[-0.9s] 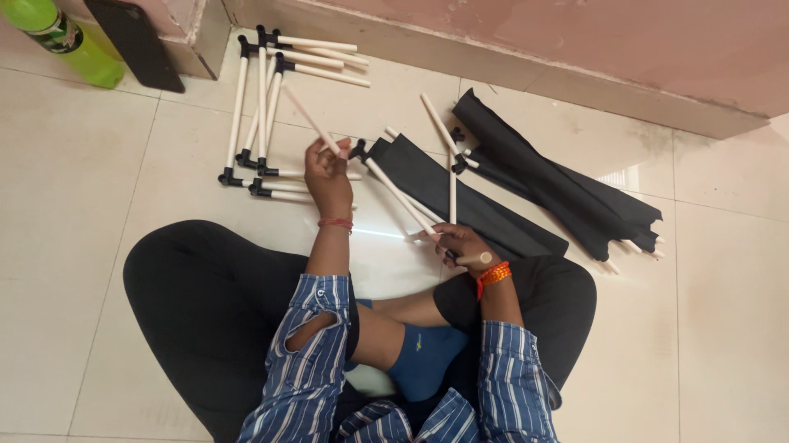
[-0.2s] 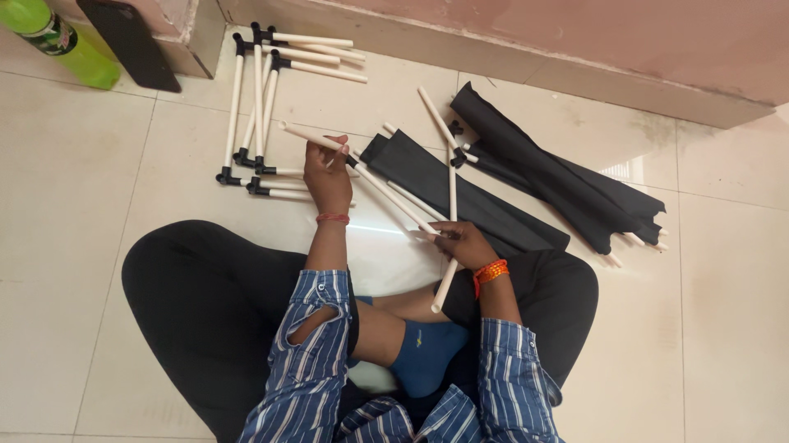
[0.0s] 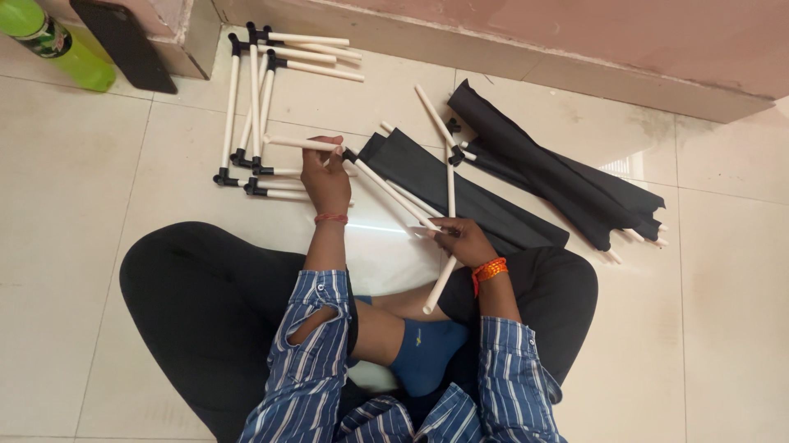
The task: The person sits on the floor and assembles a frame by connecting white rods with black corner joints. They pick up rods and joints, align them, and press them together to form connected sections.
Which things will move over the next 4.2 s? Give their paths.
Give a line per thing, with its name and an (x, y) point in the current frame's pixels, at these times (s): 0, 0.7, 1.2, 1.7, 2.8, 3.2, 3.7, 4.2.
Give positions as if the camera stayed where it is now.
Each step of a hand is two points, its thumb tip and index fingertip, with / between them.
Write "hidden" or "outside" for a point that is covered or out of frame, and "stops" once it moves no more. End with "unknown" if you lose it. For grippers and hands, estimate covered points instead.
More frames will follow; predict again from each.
white rod frame with black corner joints: (394, 194) (399, 196) (413, 167) (437, 159) (436, 193) (448, 185) (448, 170) (449, 174)
short white rod: (304, 144) (320, 159) (315, 167) (344, 154) (357, 175) (362, 183) hidden hidden
left hand: (340, 149)/(334, 141) (351, 149)/(335, 154) (344, 142)/(337, 140) (370, 153)/(383, 167) (342, 151)/(355, 180) (342, 149)/(370, 167) (362, 149)/(377, 155) (368, 148)/(382, 158)
right hand: (430, 234)/(429, 224) (433, 237)/(431, 221) (463, 214)/(461, 196) (486, 203)/(492, 193) (530, 210)/(504, 220) (559, 212)/(520, 213) (556, 210)/(525, 196) (545, 209)/(525, 203)

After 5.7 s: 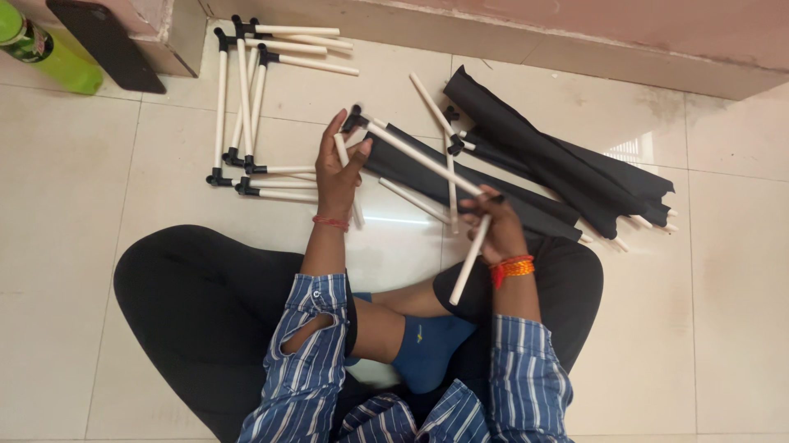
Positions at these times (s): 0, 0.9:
white rod frame with black corner joints: (424, 160) (431, 243)
short white rod: (349, 180) (384, 170)
left hand: (367, 144)/(343, 114) (403, 179)/(407, 167)
right hand: (486, 197)/(483, 189) (420, 216)/(416, 195)

